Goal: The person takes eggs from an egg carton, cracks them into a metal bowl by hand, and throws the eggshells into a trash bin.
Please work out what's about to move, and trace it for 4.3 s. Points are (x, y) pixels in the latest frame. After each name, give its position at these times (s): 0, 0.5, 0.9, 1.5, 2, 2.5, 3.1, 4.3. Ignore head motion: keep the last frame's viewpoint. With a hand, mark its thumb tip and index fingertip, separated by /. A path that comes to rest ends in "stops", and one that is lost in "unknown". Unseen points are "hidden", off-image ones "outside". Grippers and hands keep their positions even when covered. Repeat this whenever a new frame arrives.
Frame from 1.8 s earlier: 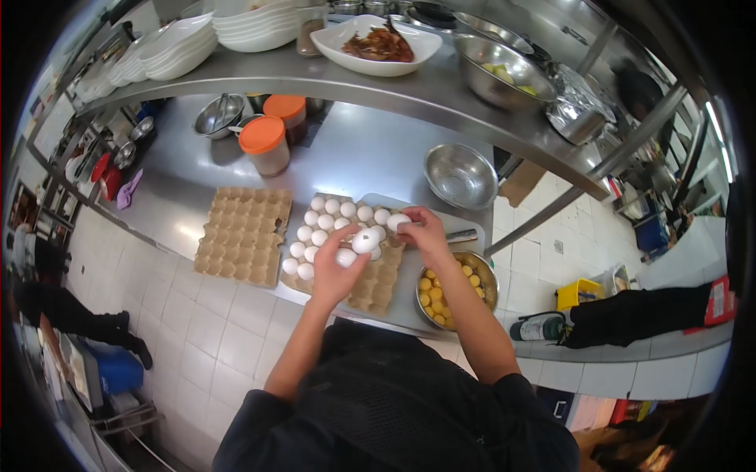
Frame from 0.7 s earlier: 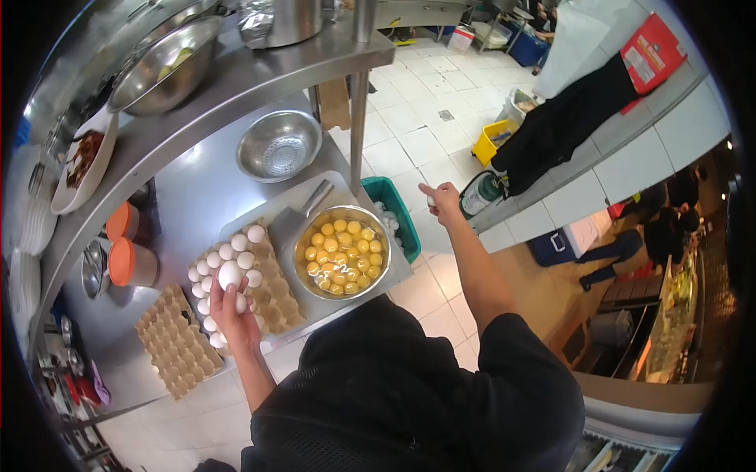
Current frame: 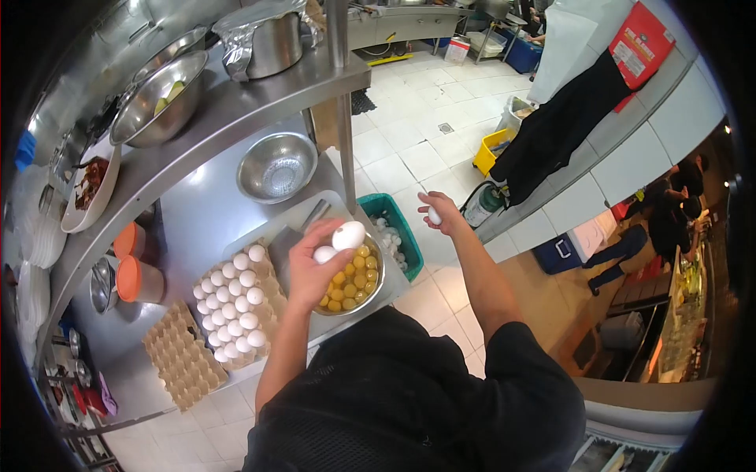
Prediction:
white egg: (348, 235) (415, 201) (390, 190) (322, 231) (323, 250) (319, 250) (350, 218) hidden
white egg: (325, 254) (398, 211) (369, 202) (324, 263) (312, 268) (304, 268) (330, 240) (310, 269)
white egg: (435, 215) (449, 210) (425, 212) (401, 214) (340, 229) (343, 246) (379, 218) (332, 255)
left hand: (351, 250)/(343, 220) (415, 213)/(411, 183) (392, 199)/(384, 176) (326, 241)/(318, 215) (327, 260)/(321, 231) (320, 258)/(316, 238) (349, 233)/(344, 196) (327, 263)/(320, 241)
right hand: (420, 188)/(426, 192) (431, 210)/(427, 195) (431, 196)/(432, 191) (395, 224)/(394, 207) (338, 240)/(333, 211) (327, 250)/(322, 235) (361, 219)/(358, 202) (334, 246)/(329, 236)

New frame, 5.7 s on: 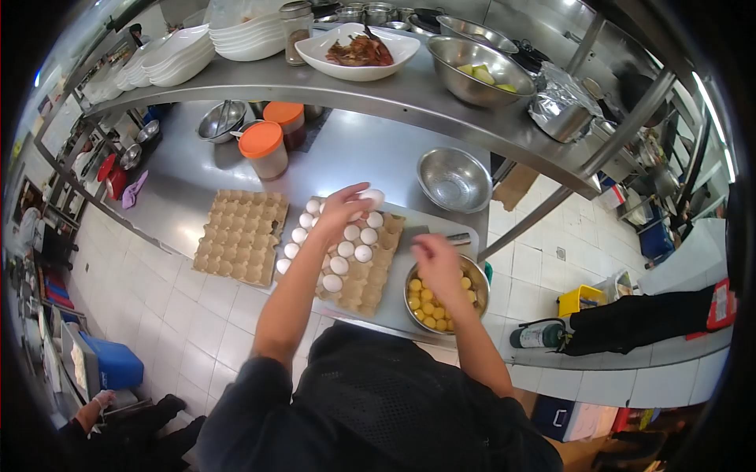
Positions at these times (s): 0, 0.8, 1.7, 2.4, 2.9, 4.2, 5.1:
white egg: (371, 197) (447, 267) (453, 278) hidden hidden hidden hidden
white egg: hidden (517, 272) (479, 288) (481, 349) (510, 297) (474, 273) (457, 274)
white egg: (363, 253) (422, 278) (425, 285) (451, 258) (452, 290) (449, 269) hidden
white egg: (369, 236) (369, 236) (369, 236) (369, 236) (369, 236) (369, 236) (423, 267)
left hand: (367, 205)/(368, 189) (445, 279)/(451, 253) (451, 282)/(464, 267) (481, 244)/(484, 241) (466, 300)/(473, 275) (463, 268)/(476, 241) (442, 274)/(445, 261)
right hand: (417, 249)/(420, 236) (497, 276)/(521, 259) (465, 282)/(469, 268) (492, 334)/(488, 336) (500, 300)/(522, 286) (471, 280)/(481, 258) (462, 285)/(469, 260)

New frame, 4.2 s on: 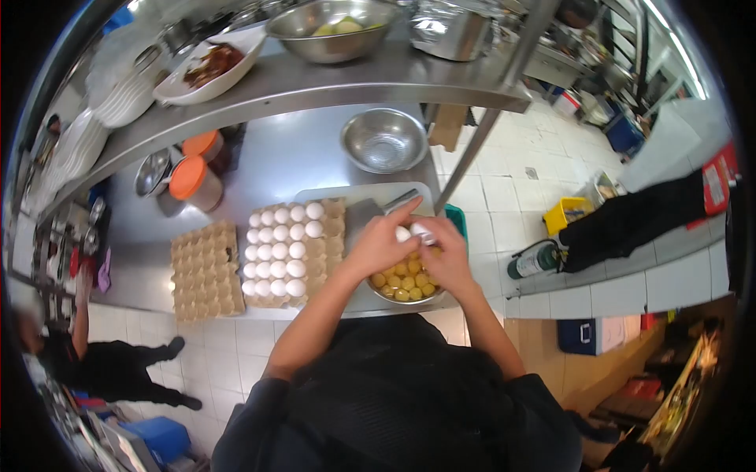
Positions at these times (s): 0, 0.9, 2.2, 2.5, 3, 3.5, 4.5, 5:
white egg: (423, 232) (399, 242) (447, 248) (463, 248) (476, 293) (501, 252) (457, 239) (473, 301)
white egg: (314, 228) (370, 243) (418, 243) (452, 224) hidden hidden hidden hidden
white egg: (314, 210) (314, 210) (314, 210) (314, 210) (319, 211) (410, 241) (435, 230) hidden
left hand: (407, 232)/(413, 199) (388, 246)/(388, 230) (409, 252)/(438, 222) (462, 232)/(466, 188) (318, 222)/(325, 198) (409, 252)/(411, 221) (435, 235)/(451, 212) (340, 197)/(334, 183)
right hand: (423, 241)/(425, 215) (410, 251)/(406, 224) (432, 246)/(432, 229) (465, 229)/(461, 217) (482, 274)/(477, 277) (482, 254)/(512, 231) (444, 233)/(442, 219) (473, 285)/(473, 287)

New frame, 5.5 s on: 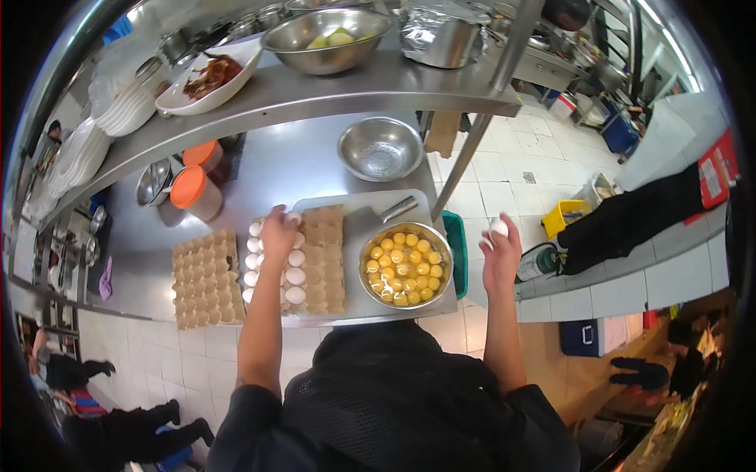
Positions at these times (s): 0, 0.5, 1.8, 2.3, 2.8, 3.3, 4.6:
white egg: (499, 228) (423, 248) (488, 228) (491, 229) (494, 232) (501, 236) (450, 252)
white egg: (292, 219) (404, 253) (402, 244) hidden hidden hidden hidden
white egg: (297, 238) (297, 238) (297, 238) (299, 233) (301, 226) (407, 250) (421, 243)
left hand: (296, 221)/(288, 209) (408, 263)/(412, 235) (423, 247)/(410, 204) (303, 238)/(293, 229) (303, 224)/(287, 215) (411, 256)/(415, 231) (413, 250)/(434, 230)
right hand: (497, 230)/(501, 217) (416, 253)/(422, 230) (487, 223)/(496, 213) (478, 220)/(486, 210) (434, 233)/(437, 216) (469, 242)/(491, 208) (433, 249)/(435, 233)

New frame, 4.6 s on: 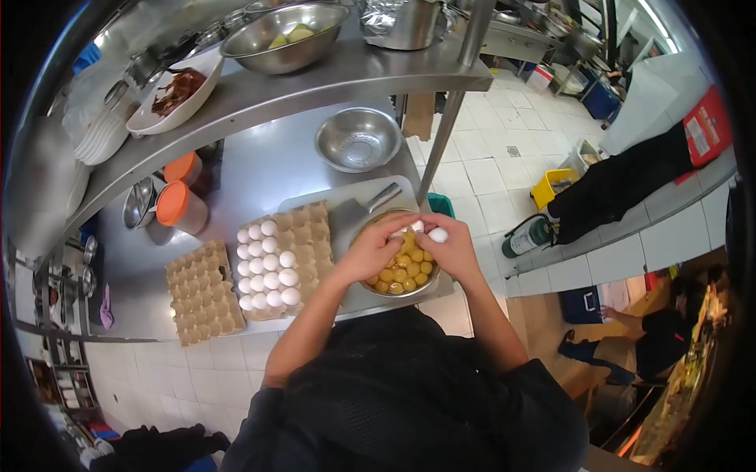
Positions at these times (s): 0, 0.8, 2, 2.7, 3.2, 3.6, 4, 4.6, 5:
white egg: (438, 235) (476, 259) (415, 237) (422, 243) (468, 224) (491, 305) (472, 186) (429, 221) (404, 235)
white egg: (287, 258) (288, 259) (397, 243) (395, 240) hidden hidden hidden hidden hidden
white egg: (288, 277) (288, 277) (288, 277) (288, 277) (288, 277) (288, 277) (276, 269) (397, 239) (383, 241)
left hand: (400, 237)/(418, 214) (299, 260)/(281, 254) (404, 252)/(405, 224) (387, 247)/(400, 222) (452, 192)/(454, 159) (288, 280)/(285, 264) (285, 275)/(278, 253) (408, 250)/(406, 221) (400, 237)/(400, 222)
right hand: (420, 234)/(420, 217) (480, 237)/(477, 242) (404, 246)/(411, 219) (407, 242)/(407, 226) (466, 210)/(474, 196) (490, 291)/(488, 289) (465, 197)/(477, 169) (436, 220)/(432, 206) (409, 234)/(409, 225)

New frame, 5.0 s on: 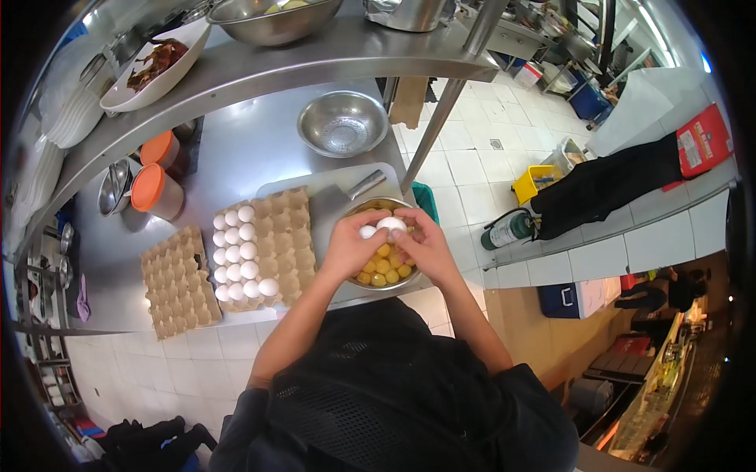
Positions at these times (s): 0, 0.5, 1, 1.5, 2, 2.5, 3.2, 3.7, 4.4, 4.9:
white egg: (391, 227) (394, 226) (468, 195) (447, 202) (415, 212) (414, 216) (455, 219) (452, 298) (424, 208) (383, 224)
white egg: (369, 231) (371, 231) (298, 242) hidden hidden hidden hidden hidden hidden hidden
white egg: (268, 287) (268, 287) (267, 286) (266, 286) (355, 232) (380, 227) (432, 204) hidden hidden hidden
left hand: (386, 228)/(386, 212) (376, 230)/(380, 212) (315, 245)/(310, 211) (268, 292)/(265, 276) (365, 239)/(360, 210) (388, 238)/(390, 210) (417, 216)/(440, 181) (412, 191)/(410, 163) (404, 210)/(413, 183) (383, 231)/(385, 210)
right hand: (397, 225)/(396, 216) (394, 229)/(388, 213) (450, 199)/(464, 179) (419, 197)/(429, 174) (399, 236)/(405, 199) (410, 222)/(414, 200) (437, 209)/(439, 189) (455, 273)/(454, 275) (423, 207)/(422, 192) (383, 236)/(384, 212)

